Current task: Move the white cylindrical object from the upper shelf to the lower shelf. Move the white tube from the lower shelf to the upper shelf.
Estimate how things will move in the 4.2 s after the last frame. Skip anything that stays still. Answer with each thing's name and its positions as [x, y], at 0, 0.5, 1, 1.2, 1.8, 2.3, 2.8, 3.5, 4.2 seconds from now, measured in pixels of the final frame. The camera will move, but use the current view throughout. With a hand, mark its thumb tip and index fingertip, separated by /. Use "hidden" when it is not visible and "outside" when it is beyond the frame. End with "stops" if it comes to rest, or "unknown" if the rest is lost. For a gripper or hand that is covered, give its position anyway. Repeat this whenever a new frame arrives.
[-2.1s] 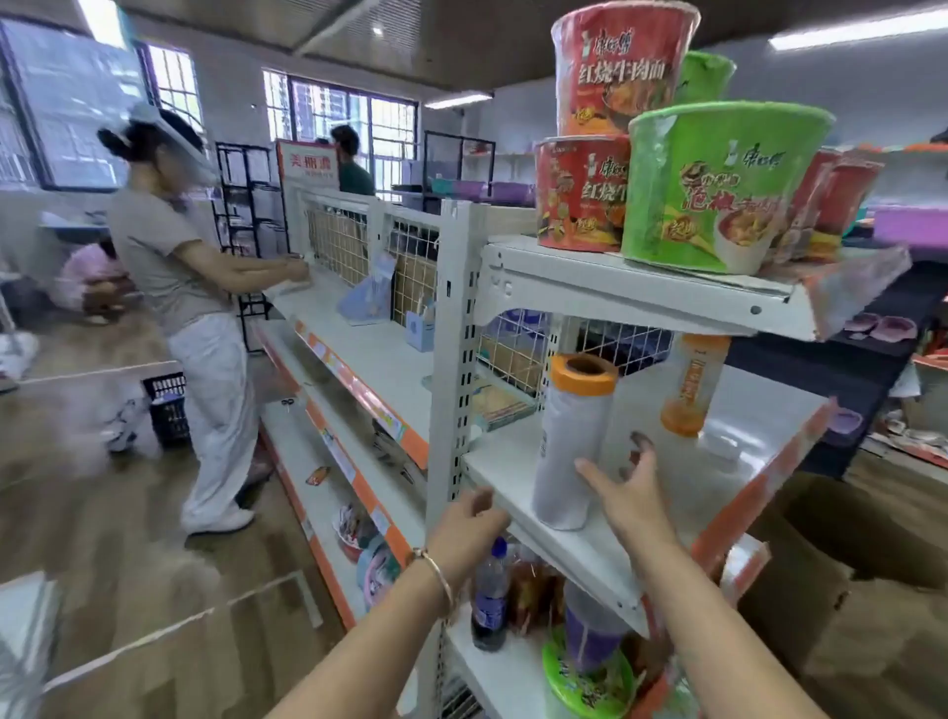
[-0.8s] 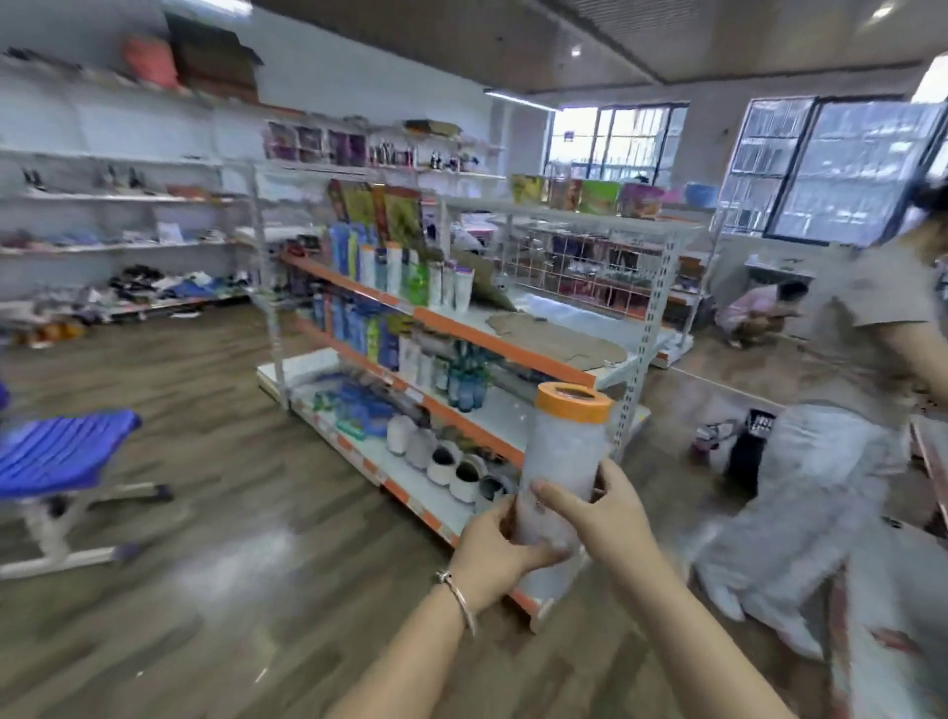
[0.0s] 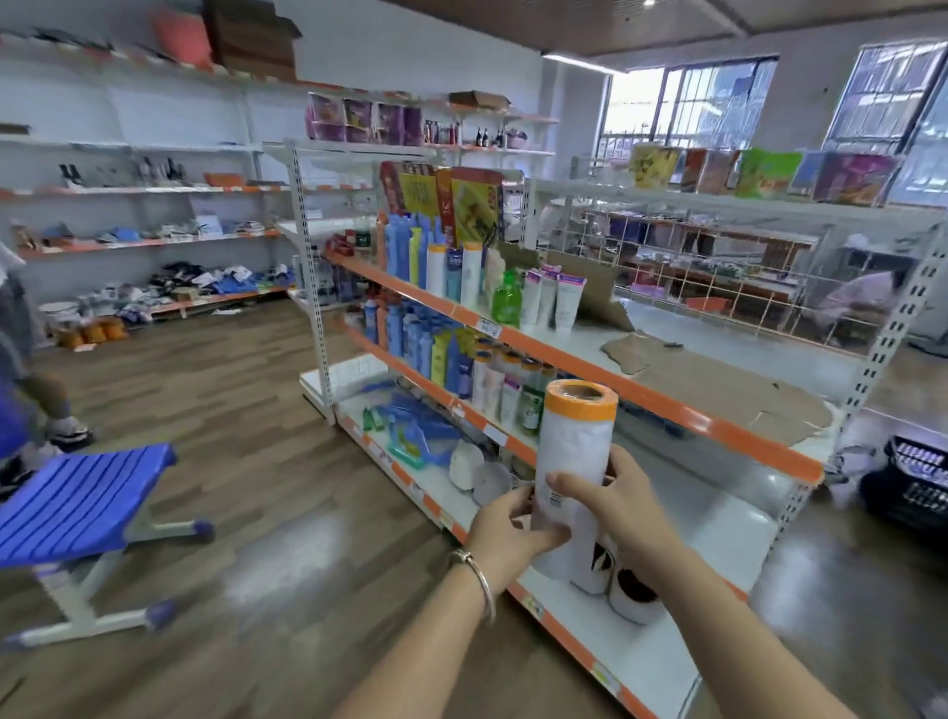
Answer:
white film roll with orange top: [572, 474] [558, 356] [553, 297] [560, 292] [560, 296] [550, 285] [475, 311] [469, 378] [498, 379]
left hand: [570, 531]/[564, 502] [526, 387]/[518, 371] [518, 314]/[521, 308] [519, 301]/[525, 295] [523, 294]/[527, 288] [502, 322]/[509, 317] [475, 328]/[481, 313] [472, 388]/[474, 388] [497, 394]/[497, 383]
right hand: [546, 477]/[565, 448] [546, 358]/[556, 346] [538, 297]/[558, 294] [545, 296]/[564, 292] [549, 298]/[571, 292] [534, 294]/[553, 286] [467, 326]/[482, 314] [507, 389]/[519, 373] [511, 410]/[521, 405]

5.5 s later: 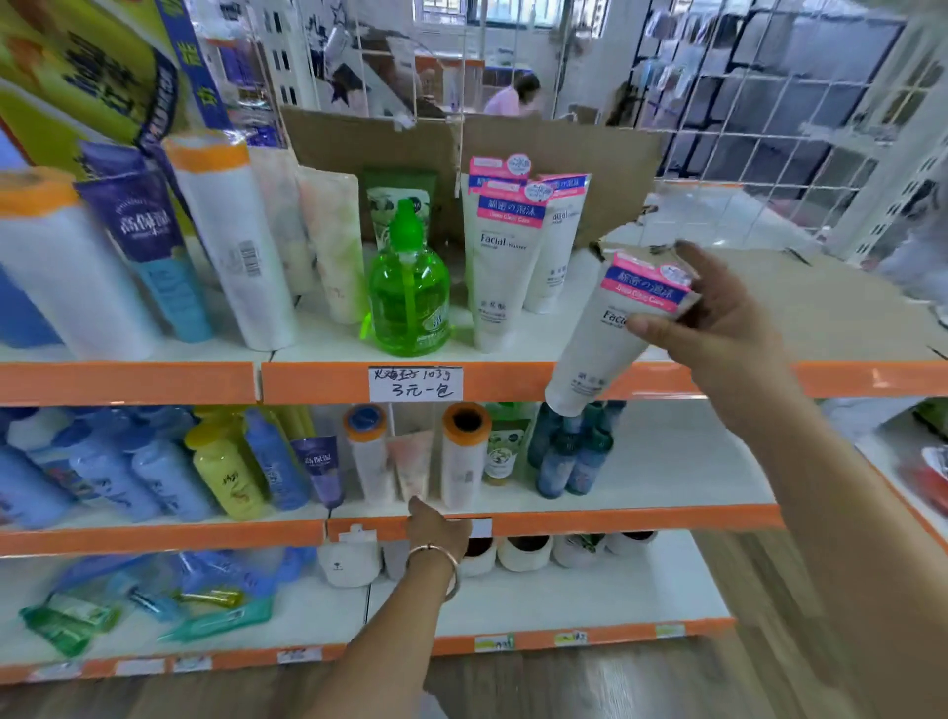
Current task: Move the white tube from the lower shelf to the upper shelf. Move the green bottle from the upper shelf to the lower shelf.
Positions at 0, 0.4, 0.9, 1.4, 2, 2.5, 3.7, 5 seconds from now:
white facial cleanser tube: [613, 332] [581, 255] [577, 266] [583, 261] stops
green pump bottle: [409, 291] [409, 291] [409, 291] [409, 291] [409, 291] [408, 289] [373, 279] [384, 428]
green and white tube: [504, 449] [504, 449] [504, 449] [504, 449] [504, 449] [504, 449] [540, 498] [398, 263]
left hand: [467, 519]/[415, 499] [432, 518]/[428, 513] [402, 534]/[402, 532] [384, 559]/[384, 564] [418, 530]/[431, 546] [426, 292]/[368, 253] [421, 311]/[339, 273] [422, 469]/[370, 413]
right hand: [630, 316]/[666, 241] [593, 236]/[596, 197] [594, 232]/[607, 201] [592, 239]/[589, 226] [588, 422]/[569, 418] [548, 443]/[531, 451] [568, 475]/[561, 470] [423, 217]/[400, 196]

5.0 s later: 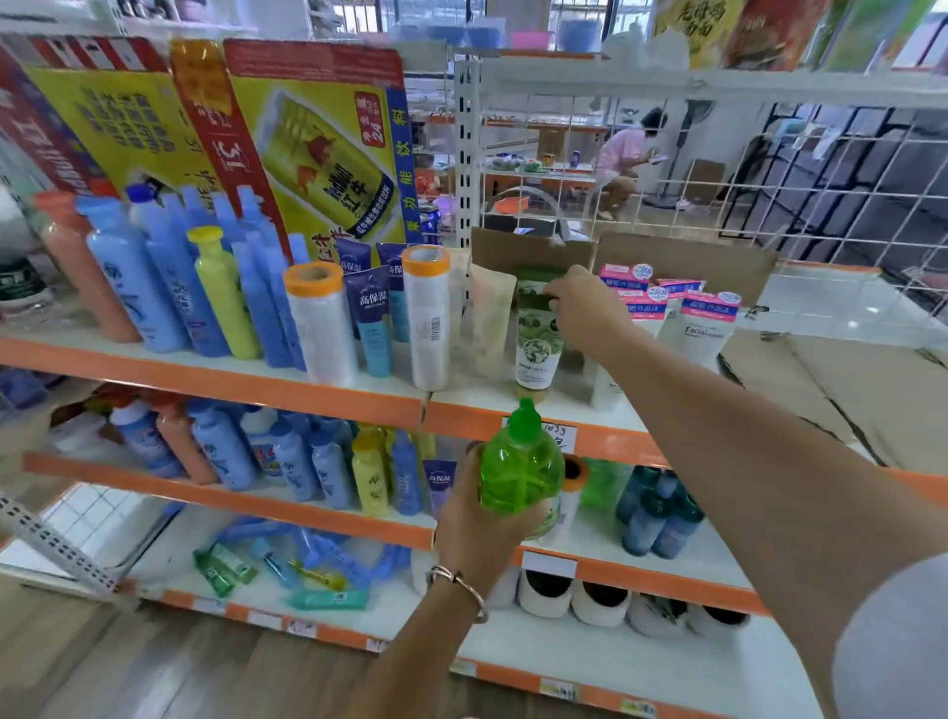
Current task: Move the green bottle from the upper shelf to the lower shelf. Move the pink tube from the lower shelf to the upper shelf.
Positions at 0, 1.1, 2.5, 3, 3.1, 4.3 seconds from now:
green pump bottle: [521, 467] [632, 539] [600, 520] stops
pale pink tube: [515, 499] [515, 499] hidden [518, 532] [516, 551] [476, 338]
slim white film roll with orange top: [428, 319] [428, 319] [428, 319] [428, 319] [428, 319] [432, 290]
left hand: [549, 503]/[513, 455] [556, 592]/[560, 587] [517, 490]/[521, 477] [500, 499]/[507, 494] [503, 512]/[507, 506] [452, 322]/[416, 294]
right hand: [564, 309]/[546, 290] [644, 498]/[642, 497] [621, 506]/[627, 487] [579, 548]/[565, 538] [556, 552]/[554, 510] [473, 318]/[473, 310]

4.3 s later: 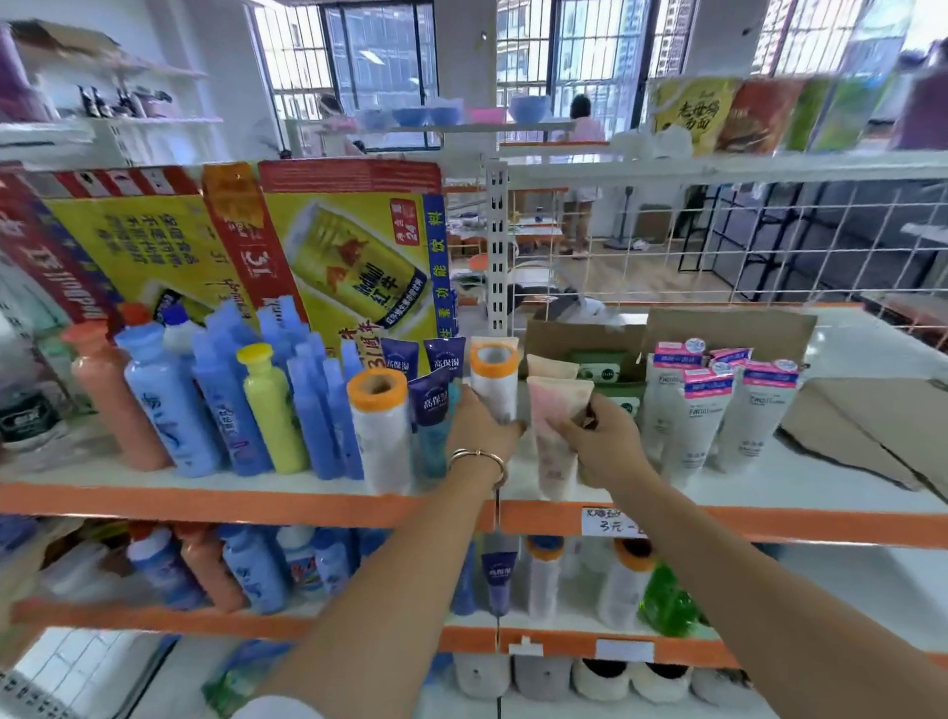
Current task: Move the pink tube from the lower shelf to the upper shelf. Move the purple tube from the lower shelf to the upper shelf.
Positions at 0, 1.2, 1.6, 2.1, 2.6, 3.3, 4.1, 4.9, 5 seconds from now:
pale pink tube: [557, 434] [491, 414] stops
slim white film roll with orange top: [495, 385] [447, 442] [521, 463] [674, 608] [702, 681] [593, 582] [581, 568] [579, 555] [579, 555]
purple tube: [499, 578] [499, 578] [499, 578] [499, 578] [499, 578] [508, 581] [503, 590] [556, 677] [547, 669]
left hand: [526, 419]/[478, 390] [467, 452]/[439, 440] [550, 494]/[517, 468] [705, 648]/[672, 602] outside/[698, 697] [505, 571]/[507, 570] [505, 561]/[506, 553] [541, 618]/[538, 604] [538, 611]/[533, 591]
right hand: [556, 416]/[560, 411] [488, 403]/[493, 386] [550, 458]/[544, 440] [718, 603]/[705, 600] [702, 695]/[707, 647] [593, 564]/[600, 552] [582, 552]/[584, 521] [546, 670]/[534, 638] [533, 656]/[522, 621]

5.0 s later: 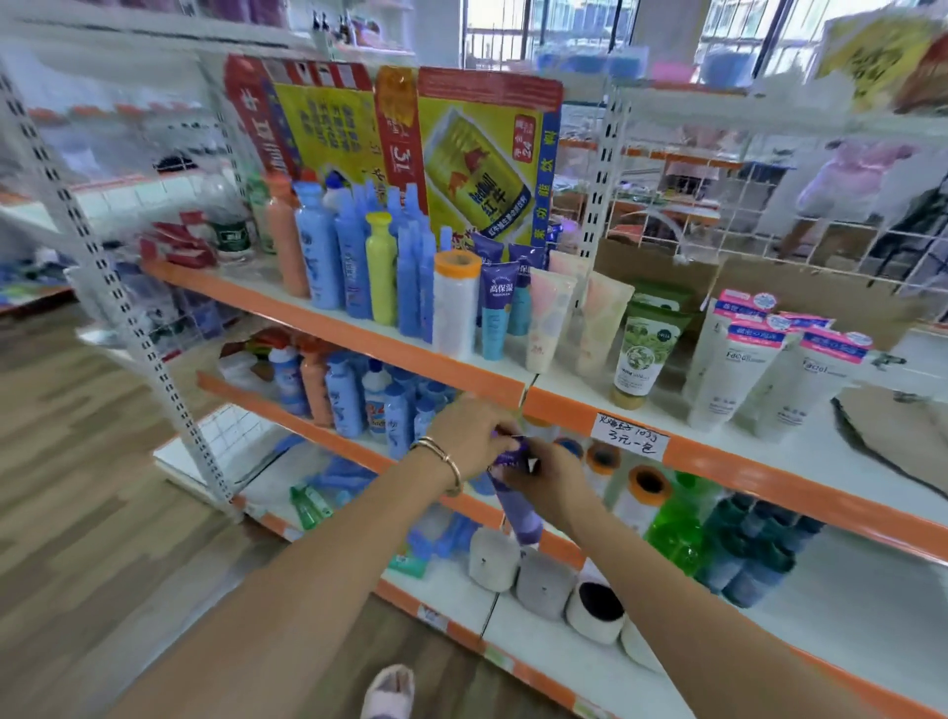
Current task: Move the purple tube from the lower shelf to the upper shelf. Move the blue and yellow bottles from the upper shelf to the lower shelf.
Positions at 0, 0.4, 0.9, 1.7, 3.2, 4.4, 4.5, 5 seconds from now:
purple tube: [515, 497] [487, 370] [490, 342] [464, 310] [466, 293] stops
wide white film roll with orange top: [455, 304] [455, 304] [463, 290] [412, 276] [418, 387] [512, 466] [513, 466] [515, 458]
left hand: [516, 436]/[519, 429] [437, 314]/[422, 293] [469, 309]/[444, 283] [414, 284]/[398, 278] [427, 408]/[426, 391] [479, 425]/[479, 430] [490, 417]/[484, 425] [495, 424]/[492, 427]
right hand: [503, 469]/[506, 451] [481, 333]/[492, 336] [486, 306]/[490, 302] [463, 281]/[467, 271] [402, 346]/[419, 338] [504, 458]/[527, 443] [506, 452]/[528, 436] [498, 449]/[509, 440]

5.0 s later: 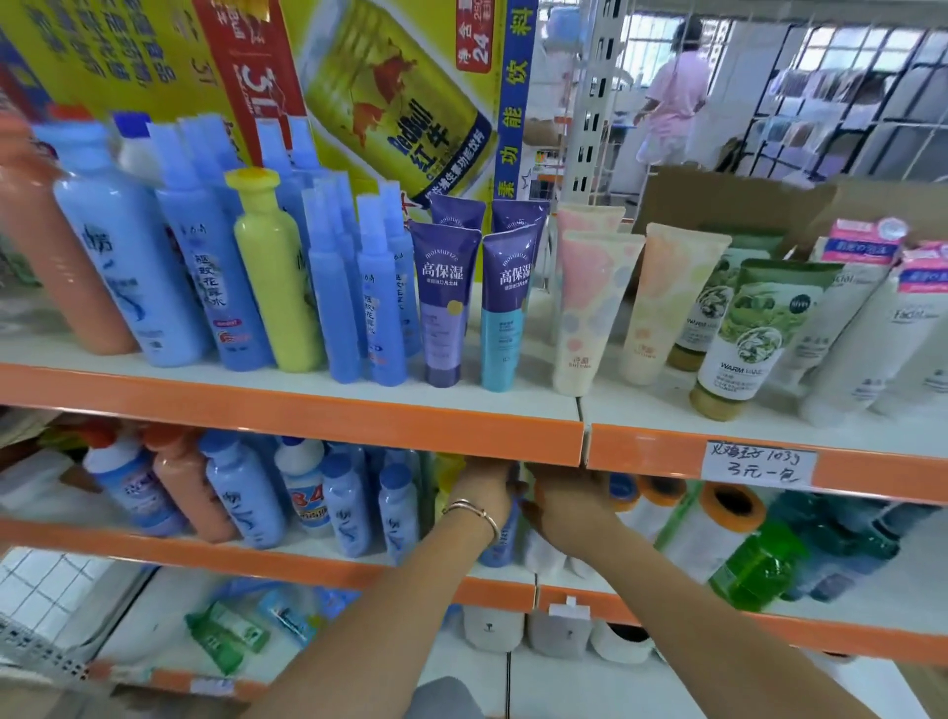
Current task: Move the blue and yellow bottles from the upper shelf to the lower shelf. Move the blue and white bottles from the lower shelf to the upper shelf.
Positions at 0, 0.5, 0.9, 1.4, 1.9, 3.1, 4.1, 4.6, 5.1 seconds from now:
blue spray bottle: [502, 531] [454, 586] [353, 481] [332, 344] [325, 324] [277, 241] [283, 263] stops
yellow bottle: [277, 271] [277, 271] [277, 271] [280, 294] [272, 284] [144, 355] [435, 555] [507, 529] hidden
left hand: [516, 482]/[509, 485] [465, 510]/[447, 481] [220, 238]/[223, 215] [257, 196]/[269, 177] [252, 186]/[275, 175] [100, 261]/[144, 222] [454, 512]/[463, 452] [525, 526]/[517, 476] [522, 507]/[515, 481]
right hand: [528, 517]/[538, 498] [432, 574]/[442, 552] [295, 450]/[332, 433] [274, 294]/[294, 274] [270, 260]/[288, 243] [222, 198]/[247, 181] [552, 440]/[511, 434] [580, 633]/[556, 637] [522, 606]/[513, 582]

